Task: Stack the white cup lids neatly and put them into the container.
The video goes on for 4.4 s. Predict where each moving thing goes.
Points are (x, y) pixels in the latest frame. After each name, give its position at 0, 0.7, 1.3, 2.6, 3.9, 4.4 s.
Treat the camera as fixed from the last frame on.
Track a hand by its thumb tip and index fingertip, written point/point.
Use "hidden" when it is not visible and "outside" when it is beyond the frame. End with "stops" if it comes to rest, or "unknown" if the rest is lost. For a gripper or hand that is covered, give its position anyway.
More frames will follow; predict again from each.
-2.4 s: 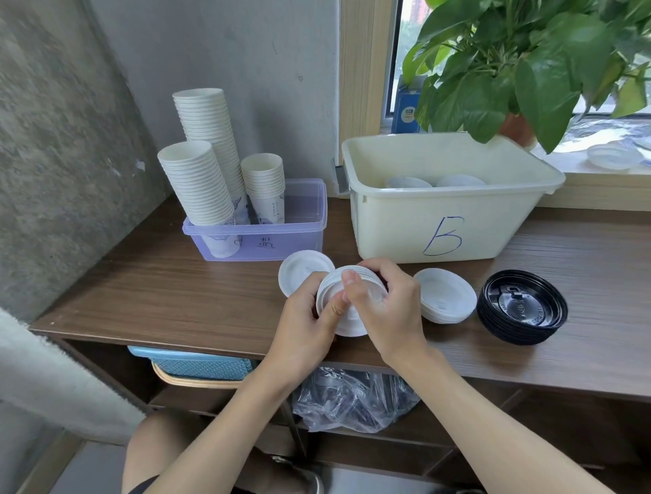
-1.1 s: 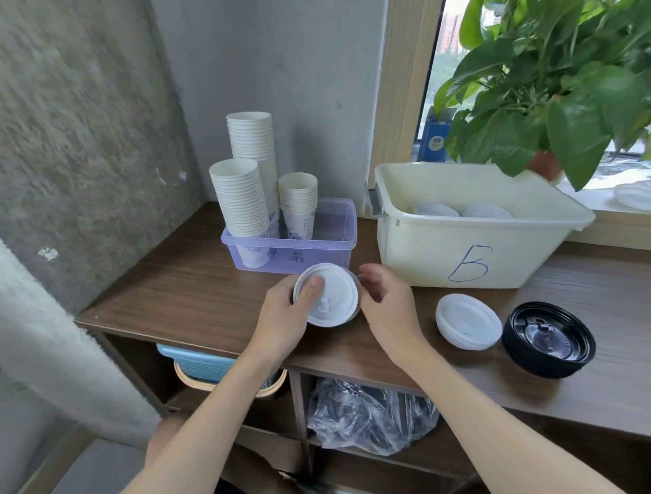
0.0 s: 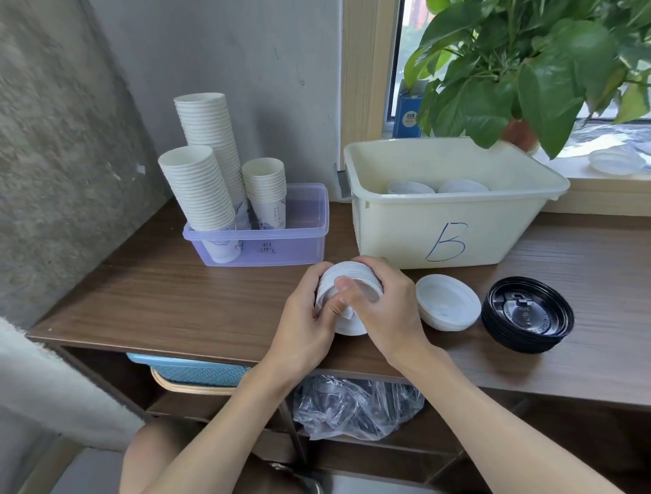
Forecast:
left hand: (349, 288)/(347, 272) (340, 277)/(338, 257) (346, 283)/(349, 269) (356, 292)/(349, 271) (352, 288)/(347, 275) (349, 278)/(329, 251)
right hand: (339, 278)/(347, 262) (349, 262)/(348, 252) (351, 260)/(348, 265) (350, 262)/(352, 266) (355, 259)/(355, 271) (348, 261)/(342, 260)

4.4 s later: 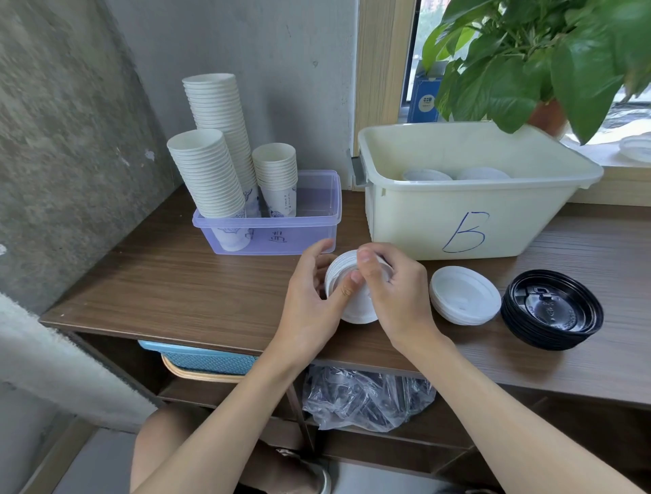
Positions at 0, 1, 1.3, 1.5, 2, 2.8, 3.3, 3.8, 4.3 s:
main stack of white cup lids: (358, 286) (445, 260) (535, 268) (552, 274) (476, 260) (382, 276) stops
short stack of white cup lids: (465, 295) (465, 295) (465, 295) (467, 296) (407, 266) hidden hidden hidden hidden
left hand: (363, 268)/(343, 240) (410, 252)/(417, 241) (474, 274)/(448, 268) (464, 293)/(438, 289) (395, 264)/(400, 240) (386, 277)/(367, 246) (387, 272)/(373, 247) (388, 271)/(367, 244) (387, 269)/(372, 245)
right hand: (363, 250)/(355, 249) (446, 232)/(450, 216) (544, 242)/(554, 218) (562, 247)/(576, 220) (486, 229)/(487, 218) (389, 257)/(384, 241) (385, 248)/(383, 244) (391, 243)/(389, 246) (383, 249)/(383, 239)

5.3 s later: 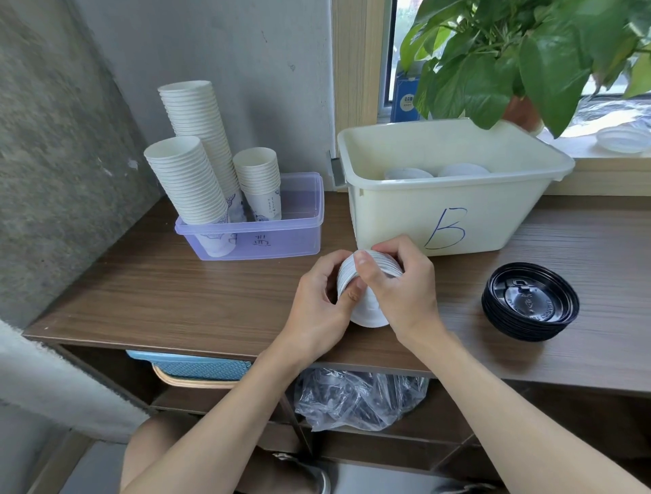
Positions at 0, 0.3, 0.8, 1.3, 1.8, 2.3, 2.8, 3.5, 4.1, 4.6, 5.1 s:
main stack of white cup lids: (369, 287) (376, 278) (374, 280) (374, 283) (373, 274) (374, 282) (363, 273) (368, 276) (365, 266) stops
left hand: (364, 275)/(361, 258) (376, 283)/(361, 255) (379, 285)/(358, 252) (376, 288)/(362, 258) (368, 277)/(357, 258) (372, 283)/(367, 266) (357, 265)/(352, 245) (362, 281)/(354, 257) (354, 266)/(351, 238) (359, 269)/(353, 252) (358, 270)/(357, 257)
right hand: (356, 254)/(370, 257) (383, 239)/(383, 244) (376, 241)/(368, 237) (379, 248)/(373, 250) (375, 240)/(375, 239) (376, 250)/(371, 245) (367, 247)/(368, 228) (363, 243)/(362, 246) (368, 242)/(372, 227) (364, 245)/(366, 232) (365, 238)/(364, 243)

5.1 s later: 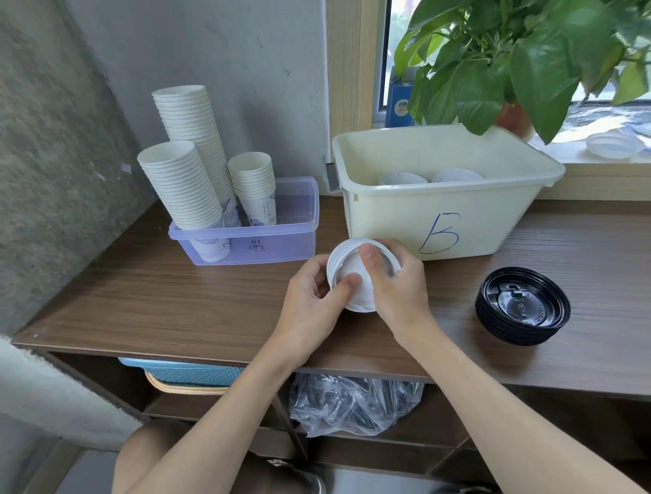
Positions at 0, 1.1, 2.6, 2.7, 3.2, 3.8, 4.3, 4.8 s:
main stack of white cup lids: (362, 275) (404, 131) (374, 202) (374, 202) (374, 202) (370, 183) (368, 166) (378, 176)
left hand: (353, 276)/(351, 262) (371, 144)/(366, 138) (374, 167)/(370, 153) (371, 162)/(368, 155) (376, 148)/(369, 154) (367, 165)/(371, 157) (366, 166)/(369, 162) (365, 165)/(370, 162)
right hand: (360, 244)/(359, 248) (408, 124)/(407, 142) (382, 177)/(379, 168) (395, 190)/(384, 170) (385, 199)/(372, 162) (370, 215)/(360, 194) (374, 210)/(372, 187) (425, 204)/(414, 171)

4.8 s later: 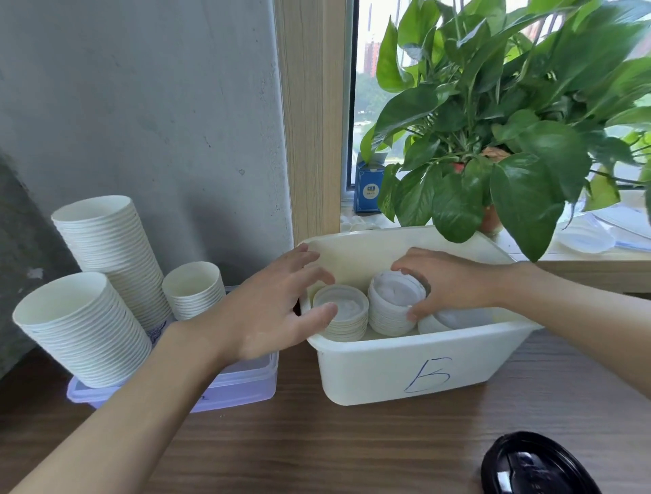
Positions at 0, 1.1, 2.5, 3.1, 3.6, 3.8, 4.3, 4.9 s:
stack of black cup lids: (537, 471) outside (383, 386) (386, 420) (395, 421) (395, 421) (395, 421) hidden
cream plastic container marked B: (415, 318) (415, 318) (415, 318) (415, 318) (415, 318) (415, 318) (415, 318) (414, 375)
left hand: (334, 306)/(340, 283) (441, 395)/(453, 348) (346, 431)/(333, 357) (347, 442)/(344, 342) (347, 436)/(343, 348) (345, 434)/(344, 348) (347, 440)/(341, 343) (386, 476)/(350, 346)
right hand: (405, 319)/(390, 276) outside/(503, 440) (395, 428)/(339, 341) (401, 449)/(347, 387) (383, 411)/(372, 381) (377, 402)/(382, 385) (381, 388)/(387, 368) (518, 460)/(479, 351)

